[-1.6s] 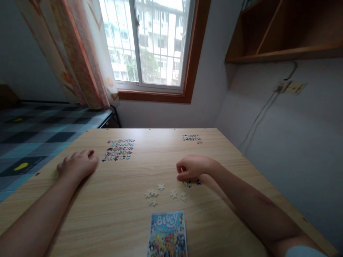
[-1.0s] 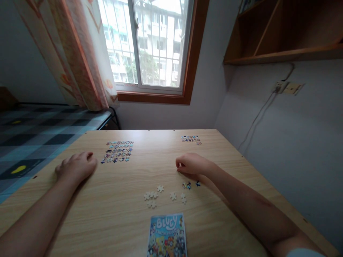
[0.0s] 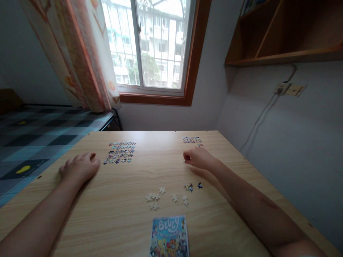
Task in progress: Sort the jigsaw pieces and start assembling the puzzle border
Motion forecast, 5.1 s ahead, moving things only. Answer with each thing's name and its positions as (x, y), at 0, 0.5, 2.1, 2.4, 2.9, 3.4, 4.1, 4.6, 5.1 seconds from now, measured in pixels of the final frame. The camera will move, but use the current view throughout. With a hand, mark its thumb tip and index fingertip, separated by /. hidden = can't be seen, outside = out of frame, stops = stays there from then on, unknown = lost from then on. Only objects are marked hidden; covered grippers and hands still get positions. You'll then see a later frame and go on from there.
pastel printed jigsaw piece: (186, 162) (196, 153) (196, 146) stops
dark blue jigsaw piece: (200, 186) (200, 186) (200, 186) (200, 186) (200, 186) (200, 186) (194, 164) (192, 153) (192, 153)
right hand: (188, 162)/(187, 162) (203, 152)/(199, 151) (198, 149)/(195, 147) (198, 148)/(196, 146) (199, 148)/(196, 146) (193, 162)/(194, 161) (195, 164)/(198, 164) (193, 150)/(192, 151) (194, 154)/(191, 154)

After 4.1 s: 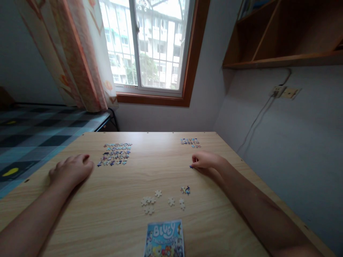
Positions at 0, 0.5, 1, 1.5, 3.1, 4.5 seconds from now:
dark blue jigsaw piece: (191, 166) (189, 155) (189, 155) (190, 147) stops
right hand: (193, 166)/(195, 166) (191, 152)/(190, 153) (191, 156)/(188, 156) (192, 150)/(190, 148) (197, 147)/(195, 144) (187, 154)/(188, 156)

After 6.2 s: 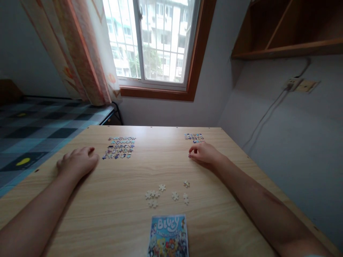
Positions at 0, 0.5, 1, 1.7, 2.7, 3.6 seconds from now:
blue multicolored jigsaw piece: (190, 156) (192, 148) (191, 143) (191, 142) hidden (191, 142)
right hand: (191, 155)/(191, 154) (198, 146)/(195, 145) (195, 147)/(192, 145) (192, 149)/(190, 142) (191, 149)/(188, 140) (165, 188)/(166, 189)

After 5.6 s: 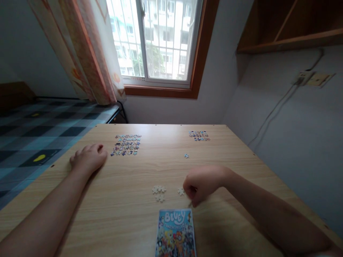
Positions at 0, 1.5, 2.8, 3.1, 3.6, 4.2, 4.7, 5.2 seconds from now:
light blue jigsaw piece with cream back: (186, 156) (186, 156) (186, 156) (186, 156) (186, 156) (192, 151) (194, 144) (193, 144)
cream-backed jigsaw piece: (190, 204) (191, 144) hidden hidden hidden (192, 139) stops
right hand: (196, 206)/(196, 200) (195, 147)/(190, 144) (190, 146)/(192, 138) (190, 146)/(191, 139) (192, 146)/(191, 138) (194, 152)/(191, 153) (196, 145)/(193, 144) (196, 145)/(193, 143)

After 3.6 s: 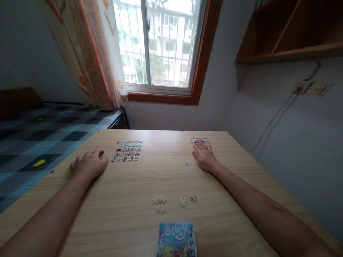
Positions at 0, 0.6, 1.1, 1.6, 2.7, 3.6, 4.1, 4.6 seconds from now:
light blue jigsaw piece with cream back: (188, 163) (194, 158) (196, 151) stops
right hand: (193, 152)/(193, 145) (196, 160)/(193, 160) (198, 152)/(195, 151) stops

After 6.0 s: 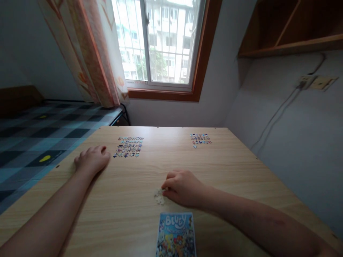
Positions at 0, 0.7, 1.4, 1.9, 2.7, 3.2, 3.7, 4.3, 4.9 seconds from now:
sky blue jigsaw piece with cream back: (162, 191) (204, 145) (179, 179) (177, 182) (177, 182) (177, 182) (177, 182) (198, 160) (203, 147)
yellow-green patterned jigsaw piece: (193, 191) (193, 191) (193, 191) (195, 174) (199, 146) stops
right hand: (165, 194)/(164, 193) (205, 147)/(203, 148) (188, 179)/(182, 180) (199, 176)/(201, 173) (201, 147)/(199, 146) (201, 146)/(199, 146) (184, 167)/(180, 165) (201, 161)/(198, 163) (204, 147)/(202, 147)

